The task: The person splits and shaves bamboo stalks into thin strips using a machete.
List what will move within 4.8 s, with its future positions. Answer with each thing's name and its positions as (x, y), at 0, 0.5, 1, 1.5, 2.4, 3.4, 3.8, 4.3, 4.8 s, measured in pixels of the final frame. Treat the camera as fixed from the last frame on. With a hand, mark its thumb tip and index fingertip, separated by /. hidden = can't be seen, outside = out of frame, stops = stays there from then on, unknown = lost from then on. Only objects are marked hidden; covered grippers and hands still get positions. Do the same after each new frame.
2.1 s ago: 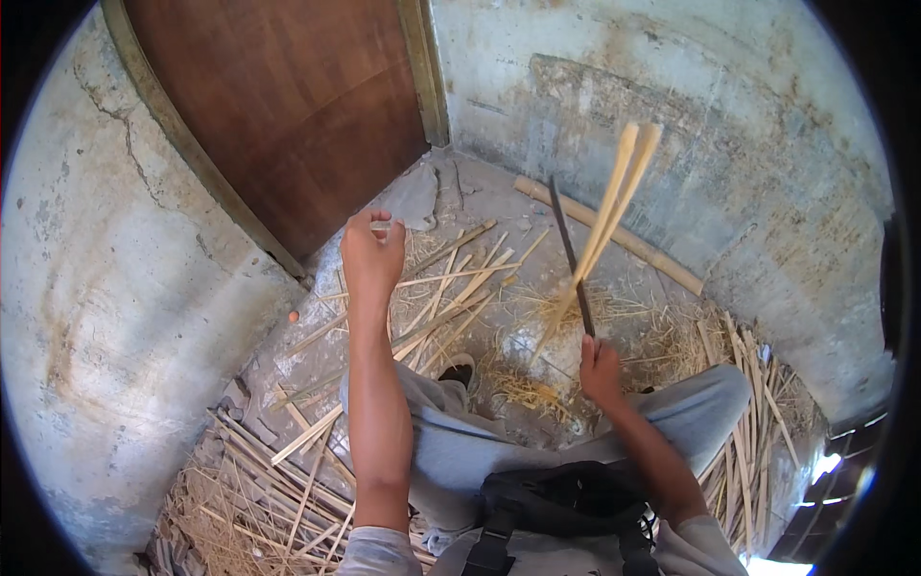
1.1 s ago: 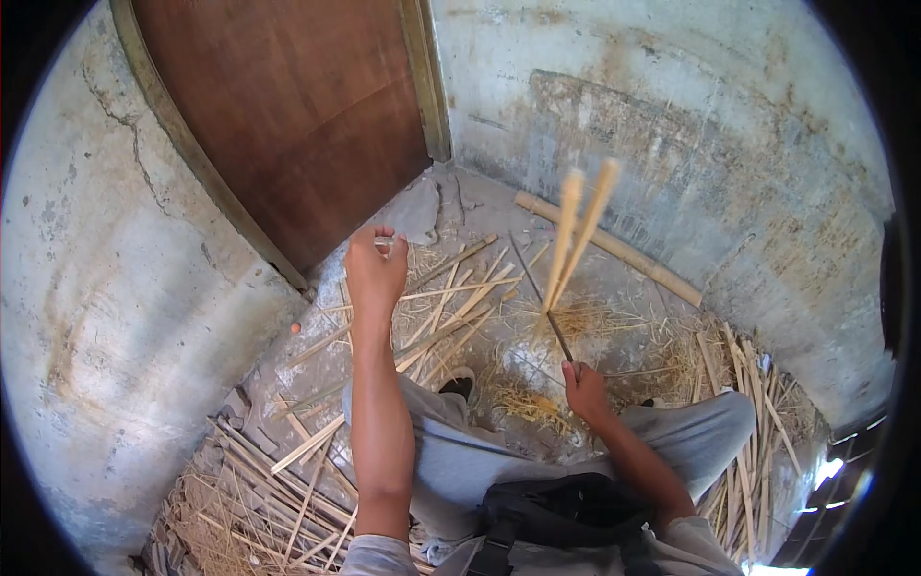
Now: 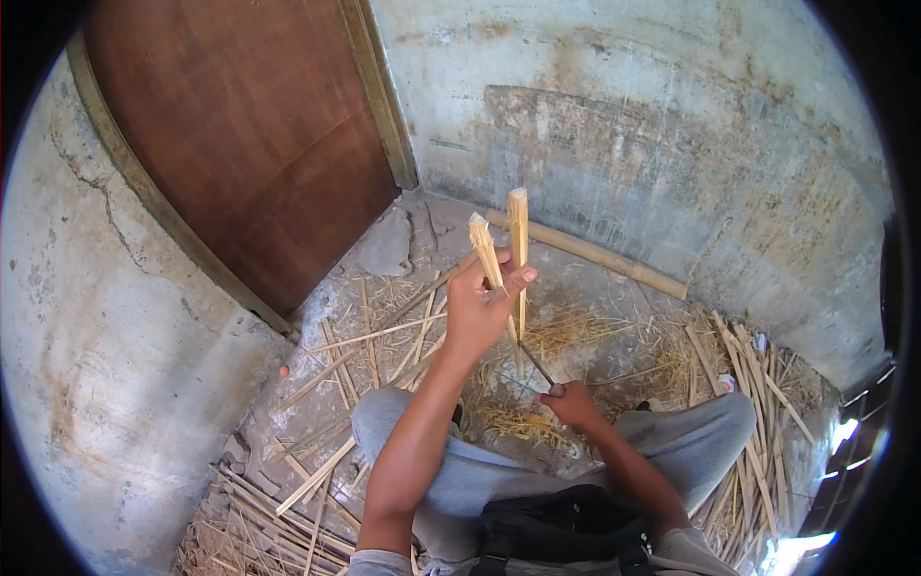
machete: (532, 360) (529, 360) (532, 357) (540, 337) (536, 379) (531, 348) (534, 397) (535, 392) (532, 387)
long bamboo strip: (520, 281) (512, 276) (521, 270) (541, 268) (533, 274) (523, 269) (526, 277) (521, 278) (513, 278)
left hand: (530, 272)/(515, 262) (523, 269)/(509, 272) (530, 268)/(521, 276) (552, 271)/(543, 279) (545, 272)/(537, 275) (534, 273)/(525, 275) (541, 276)/(528, 274) (535, 275)/(525, 275) (522, 275)/(512, 279)
right hand: (540, 398)/(556, 407) (547, 396)/(554, 398) (547, 402)/(566, 408) (542, 379)/(580, 389) (541, 425)/(547, 430) (527, 377)/(544, 385) (543, 434)/(547, 441) (549, 432)/(555, 430) (543, 428)/(545, 429)

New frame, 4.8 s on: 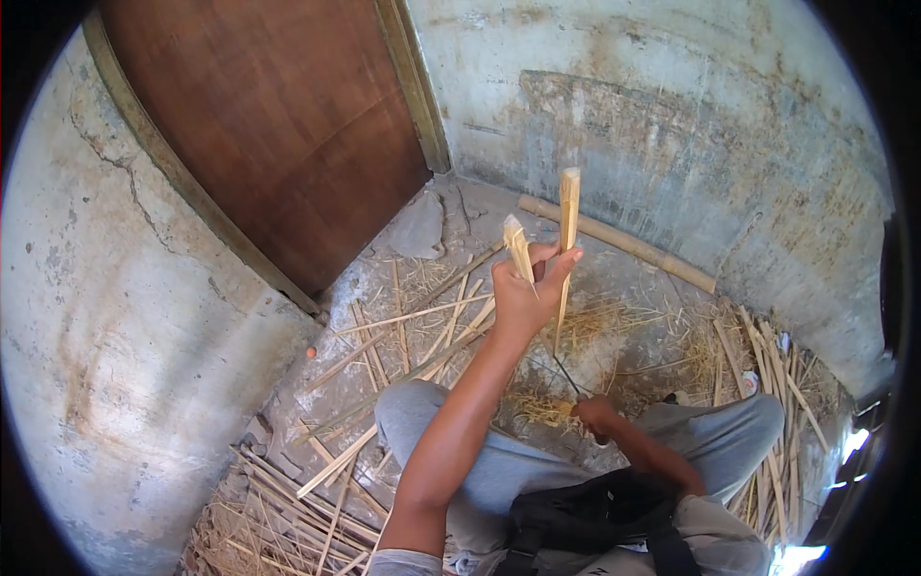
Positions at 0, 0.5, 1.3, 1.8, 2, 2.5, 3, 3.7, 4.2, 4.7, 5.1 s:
machete: (566, 373) (565, 377) (566, 382) (568, 381) (569, 379) (569, 371) (562, 375) (563, 374) (569, 374) (563, 377) (563, 346)
long bamboo strip: (566, 256) (582, 254) (584, 250) (599, 255) (589, 250) (574, 244) (583, 253) (604, 272) (616, 270) (604, 255) (596, 251)
left hand: (575, 254)/(563, 258) (596, 254)/(586, 252) (597, 250)/(587, 249) (610, 253)/(601, 253) (599, 249)/(589, 251) (586, 242)/(578, 246) (591, 258)/(581, 257) (610, 270)/(601, 268) (621, 270)/(614, 268) (607, 262)/(600, 262) (601, 257)/(590, 260)
right hand: (573, 415)/(576, 416) (558, 411)/(567, 416) (577, 423)/(580, 426) (582, 412)/(587, 416) (575, 417)/(584, 421) (584, 409)/(598, 400) (554, 400)/(569, 409) (554, 390)/(568, 404) (554, 397)/(560, 408) (548, 412)/(558, 422) (562, 384)/(575, 383)

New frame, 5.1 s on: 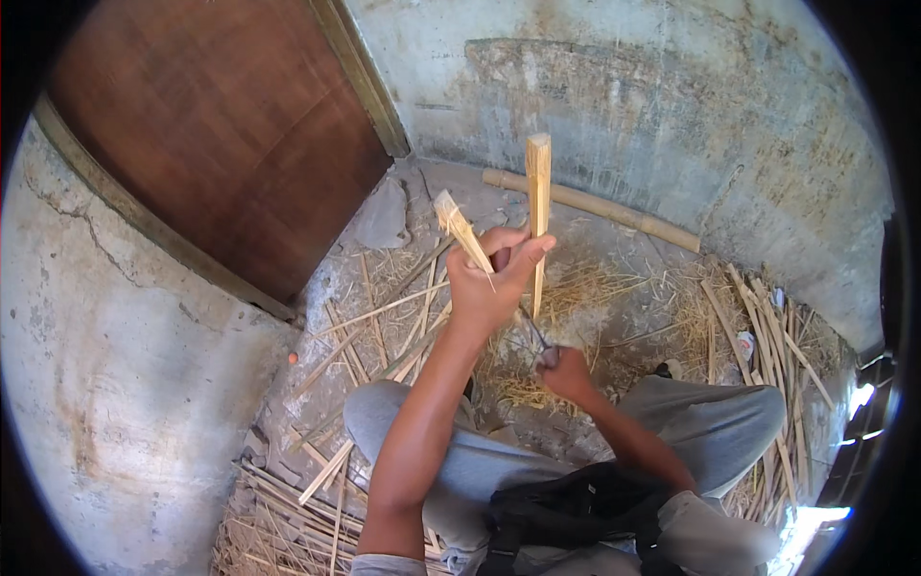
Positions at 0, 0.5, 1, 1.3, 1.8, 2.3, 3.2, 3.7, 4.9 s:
machete: (534, 328) (544, 350) (546, 358) (550, 357) (611, 282) (661, 196) (669, 235) (662, 233) (646, 241)
long bamboo strip: (538, 233) (541, 229) (530, 220) (436, 250) (381, 300) (340, 285) (339, 295) (323, 314) (284, 310)
bamboo strip with ragged end: (479, 256) (485, 254) (477, 254) (428, 257) (378, 306) (342, 291) (338, 302) (330, 336) (301, 325)
left hand: (544, 240)/(533, 245) (543, 239)/(534, 244) (535, 229)/(524, 222) (421, 213)/(422, 218) (290, 276)/(308, 269) (225, 370)/(237, 356) (220, 375)/(229, 358) (217, 368)/(228, 359) (214, 378)/(235, 360)
right hand: (536, 369)/(551, 366) (550, 392)/(559, 392) (563, 407)/(578, 409) (583, 404)/(591, 393) (656, 351)/(672, 347) (665, 308)/(674, 326) (669, 308)/(676, 320) (666, 311)/(673, 322) (658, 319)/(664, 328)

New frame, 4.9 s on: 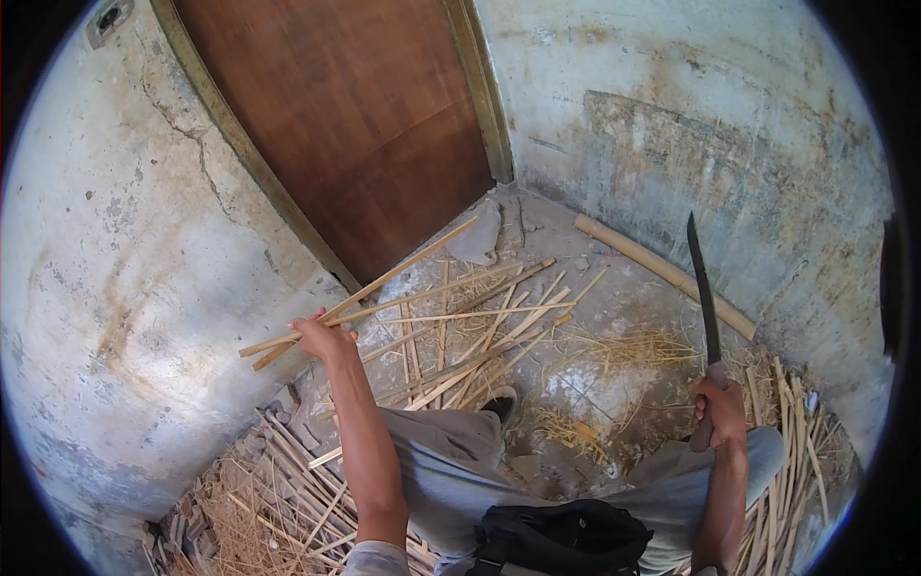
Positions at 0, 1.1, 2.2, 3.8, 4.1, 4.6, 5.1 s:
machete: (707, 310) (697, 311) (702, 301) (646, 202) (656, 204) (658, 208) (623, 224)
long bamboo strip: (374, 285) (372, 254) (243, 269) (615, 298) (617, 300) (622, 304) (610, 316)
bamboo strip with ragged end: (386, 304) (395, 287) hidden hidden hidden hidden hidden
left hand: (287, 322)/(312, 314) (281, 318)/(300, 312) (220, 263)/(234, 234) (628, 291)/(623, 286) (634, 296)/(624, 291) (632, 295)/(632, 294) (599, 274)/(625, 287)
right hand: (700, 381)/(703, 391) (693, 386)/(695, 393) (694, 382)/(694, 392) (714, 339)/(707, 377) (720, 339)/(719, 383) (729, 330)/(716, 372) (686, 295)/(662, 338)

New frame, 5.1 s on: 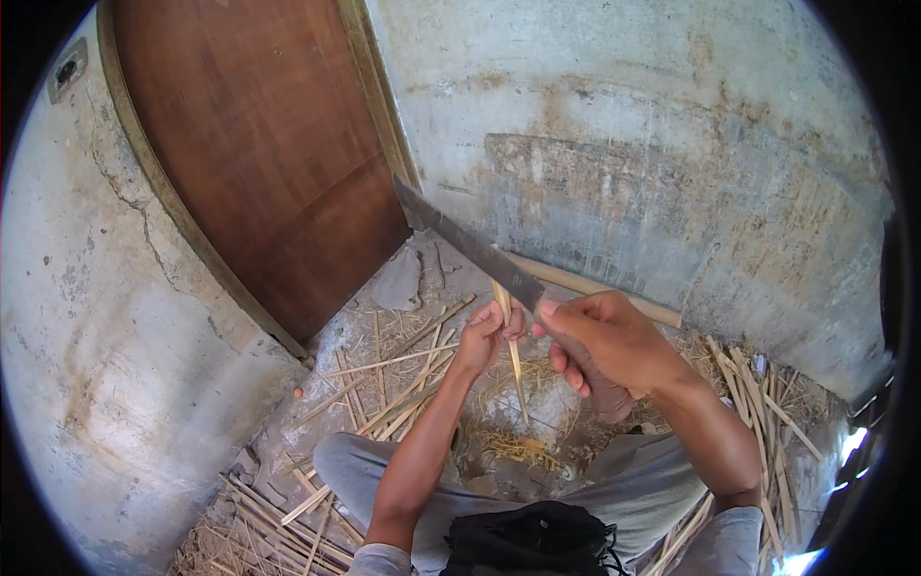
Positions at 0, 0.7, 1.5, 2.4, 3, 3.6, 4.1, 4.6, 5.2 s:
machete: (486, 259) (501, 226) (491, 234) (506, 240) (507, 251) (522, 271) (520, 234) (505, 258) (493, 252)
long bamboo strip: (511, 334) (512, 318) (519, 320) (520, 318) (523, 316) (523, 326) (520, 308) (517, 326) (502, 330)
left hand: (495, 301)/(521, 308) (526, 315)/(524, 312) (531, 321)/(526, 319) (533, 320)/(528, 318) (538, 312)/(535, 340) (529, 316)/(532, 347) (524, 302)/(528, 327) (522, 310)/(524, 336) (533, 330)/(518, 328)
right hand: (545, 303)/(540, 341) (567, 307)/(572, 344) (572, 304)/(594, 352) (590, 312)/(608, 359) (602, 323)/(633, 361) (603, 369)/(634, 391) (611, 308)/(639, 332) (601, 346)/(630, 374) (579, 332)/(611, 356)

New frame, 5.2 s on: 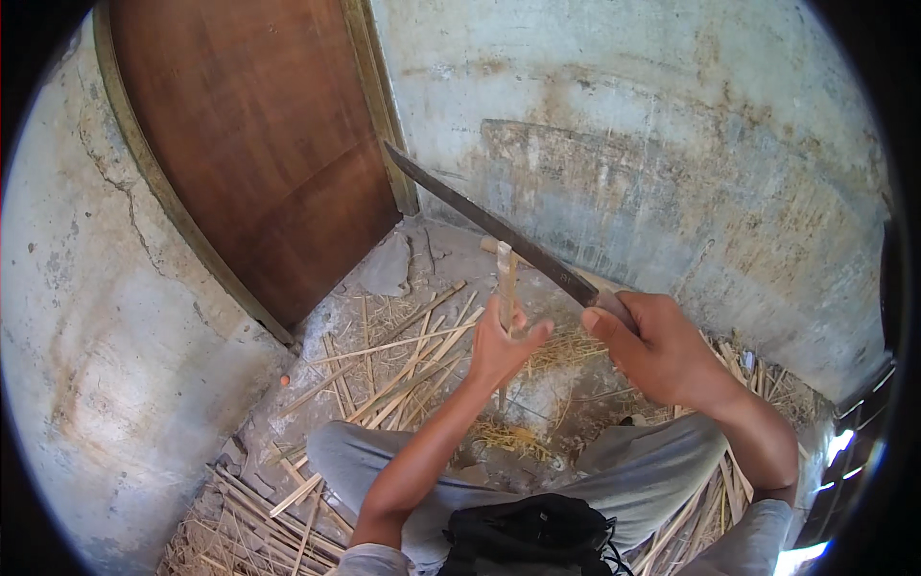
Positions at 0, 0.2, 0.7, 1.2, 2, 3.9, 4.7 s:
machete: (504, 235) (512, 198) (604, 96) (514, 169) (463, 217) hidden (620, 103)
long bamboo strip: (505, 317) (508, 303) (505, 216) (496, 277) (465, 300) (539, 191) (536, 202)
left hand: (534, 317)/(517, 315) (489, 358)/(459, 316) (369, 327)/(361, 318) stops
right hand: (593, 320)/(622, 345) (608, 274)/(628, 322) (658, 131)/(676, 191) (597, 221)/(615, 270) (536, 276)/(562, 303) (755, 137)/(743, 163) (689, 159)/(694, 200)

